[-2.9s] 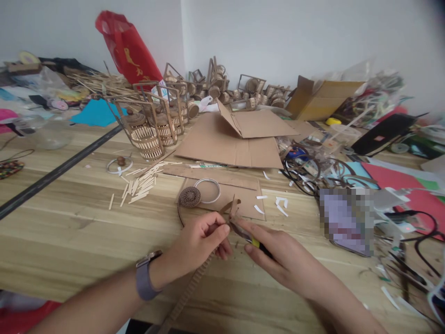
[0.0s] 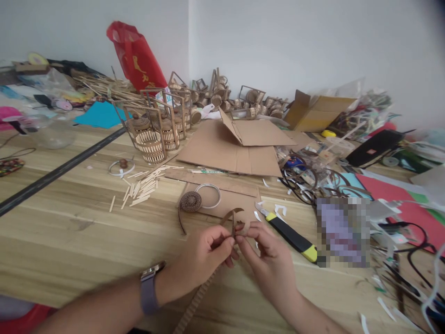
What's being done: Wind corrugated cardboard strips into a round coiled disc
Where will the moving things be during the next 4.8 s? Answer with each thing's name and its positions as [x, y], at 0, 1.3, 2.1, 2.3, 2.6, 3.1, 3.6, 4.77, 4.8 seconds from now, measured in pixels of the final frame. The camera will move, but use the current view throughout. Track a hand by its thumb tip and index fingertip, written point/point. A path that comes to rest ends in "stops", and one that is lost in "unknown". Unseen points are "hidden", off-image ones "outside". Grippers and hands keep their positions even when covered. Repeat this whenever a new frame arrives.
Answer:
curly brown paper liner strip: [238, 218] [243, 218] [238, 222] [240, 221] [244, 220] [242, 224] [246, 221] [243, 225] [243, 225]
right hand: [239, 236]/[235, 240] [248, 236]/[243, 238] [242, 240]/[235, 241] [245, 239]/[238, 241] [247, 235]/[243, 238] [240, 241]/[236, 240] [250, 236]/[245, 238] [241, 240]/[235, 238] [241, 240]/[235, 238]

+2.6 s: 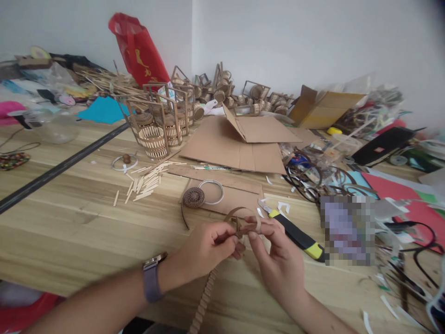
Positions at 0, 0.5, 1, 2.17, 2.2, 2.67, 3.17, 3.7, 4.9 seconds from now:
corrugated cardboard strip: [209, 286] [209, 287] [209, 287] [208, 287] [208, 287] [209, 284] [209, 284] [193, 283] [299, 242]
curly brown paper liner strip: [248, 216] [246, 220] [250, 217] [247, 221] [247, 221] [251, 221] [252, 221] [265, 187] [244, 189]
left hand: [241, 241]/[243, 249] [242, 233]/[244, 245] [242, 239]/[243, 253] [240, 232]/[241, 242] [240, 232]/[240, 242] [244, 236]/[242, 245] [240, 233]/[242, 244] [240, 228]/[233, 237] [249, 248]/[242, 256]
right hand: [251, 231]/[247, 234] [244, 236]/[239, 236] [253, 232]/[249, 234] [244, 236]/[239, 234] [245, 235]/[238, 233] [248, 234]/[245, 238] [249, 232]/[245, 232] [274, 178]/[281, 194] [375, 246]/[363, 224]

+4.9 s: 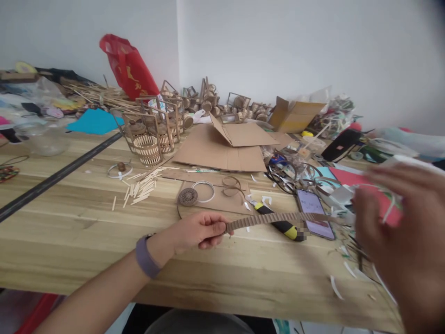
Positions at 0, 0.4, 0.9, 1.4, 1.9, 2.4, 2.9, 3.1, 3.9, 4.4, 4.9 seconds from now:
corrugated cardboard strip: [271, 218] [295, 265] [284, 233] [273, 222] [257, 199] [226, 174] [220, 164] [218, 167] [211, 169] [209, 174] [214, 182]
black scissors: [278, 178] [278, 178] [278, 178] [278, 178] [278, 178] [278, 178] [278, 178] [278, 174] [266, 186] [247, 222] [243, 226]
left hand: [234, 226]/[231, 237] [222, 239]/[217, 247] [181, 199]/[186, 190] [194, 197]/[195, 188] [218, 247]/[221, 249] [221, 202]/[220, 197] [213, 203]/[214, 195] [212, 203]/[213, 198] [219, 189]/[212, 175] [224, 193]/[215, 184] [232, 199]/[223, 190]
right hand: [316, 210]/[306, 195] [226, 250]/[218, 246] [230, 223]/[234, 238] [227, 227]/[225, 236] [219, 228]/[220, 236] [262, 198]/[260, 202] [261, 183]/[264, 177] [261, 181]/[264, 176] [279, 183]/[266, 194] [236, 227]/[235, 210] [226, 233]/[228, 214]

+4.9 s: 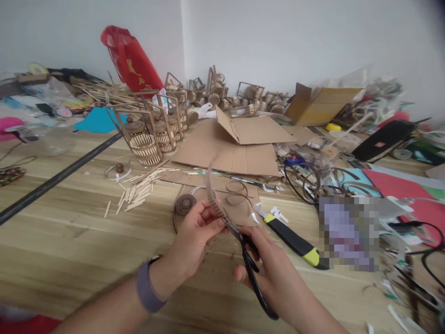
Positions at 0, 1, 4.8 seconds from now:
left hand: [232, 219]/[223, 203] [231, 220]/[221, 211] [224, 219]/[219, 220]

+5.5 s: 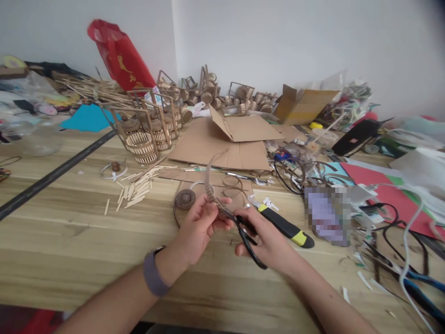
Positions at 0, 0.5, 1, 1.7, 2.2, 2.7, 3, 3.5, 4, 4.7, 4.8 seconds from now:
corrugated cardboard strip: [208, 184] [214, 190] [214, 191] [213, 192] [216, 192] [214, 193] [213, 193] [212, 194] [234, 205] [261, 222] [264, 224]
black scissors: [241, 227] [245, 239] [245, 243] [244, 242] [246, 244] [246, 244] [246, 243] [254, 229] [255, 219] [259, 215] [259, 215]
left hand: [225, 204]/[223, 204] [228, 209]/[221, 216] [230, 211]/[220, 220] [225, 204]/[218, 213] [230, 210]/[225, 217] [226, 206]/[222, 213] [228, 208]/[222, 215] [227, 207]/[221, 215] [241, 223]/[234, 231] [186, 206]/[193, 193] [187, 205]/[193, 192]
right hand: [228, 246]/[230, 220] [227, 247]/[232, 228] [228, 243]/[235, 238] [228, 242]/[235, 239] [228, 244]/[238, 240] [231, 242]/[237, 244] [227, 244]/[237, 242] [239, 226]/[243, 222] [244, 233]/[240, 224] [222, 248]/[222, 253] [221, 245]/[216, 248]

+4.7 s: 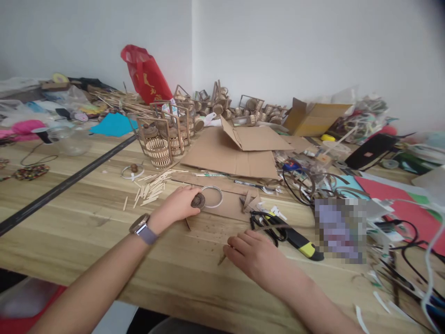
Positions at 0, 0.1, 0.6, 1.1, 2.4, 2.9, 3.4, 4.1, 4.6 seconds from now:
corrugated cardboard strip: [268, 228] [271, 230] [273, 230] [271, 227] [281, 226] [269, 228] [290, 235] [291, 241] [293, 242]
coiled cardboard disc: [197, 200] [197, 199] [225, 215] [236, 219] [242, 238] [225, 211] [222, 209] [226, 228] [227, 232]
left hand: [196, 208]/[203, 197] [197, 207]/[203, 195] [234, 218]/[226, 206] [237, 226]/[233, 209] [239, 248]/[247, 225] [234, 223]/[231, 201] [224, 209]/[227, 203] [230, 237]/[235, 226] [232, 242]/[235, 230]
right hand: [229, 250]/[229, 255] [228, 248]/[223, 250] [238, 249]/[238, 247] [255, 251]/[251, 252] [254, 248]/[245, 238] [243, 239]/[239, 228] [240, 240]/[229, 229] [243, 237]/[236, 229] [237, 241]/[232, 234]

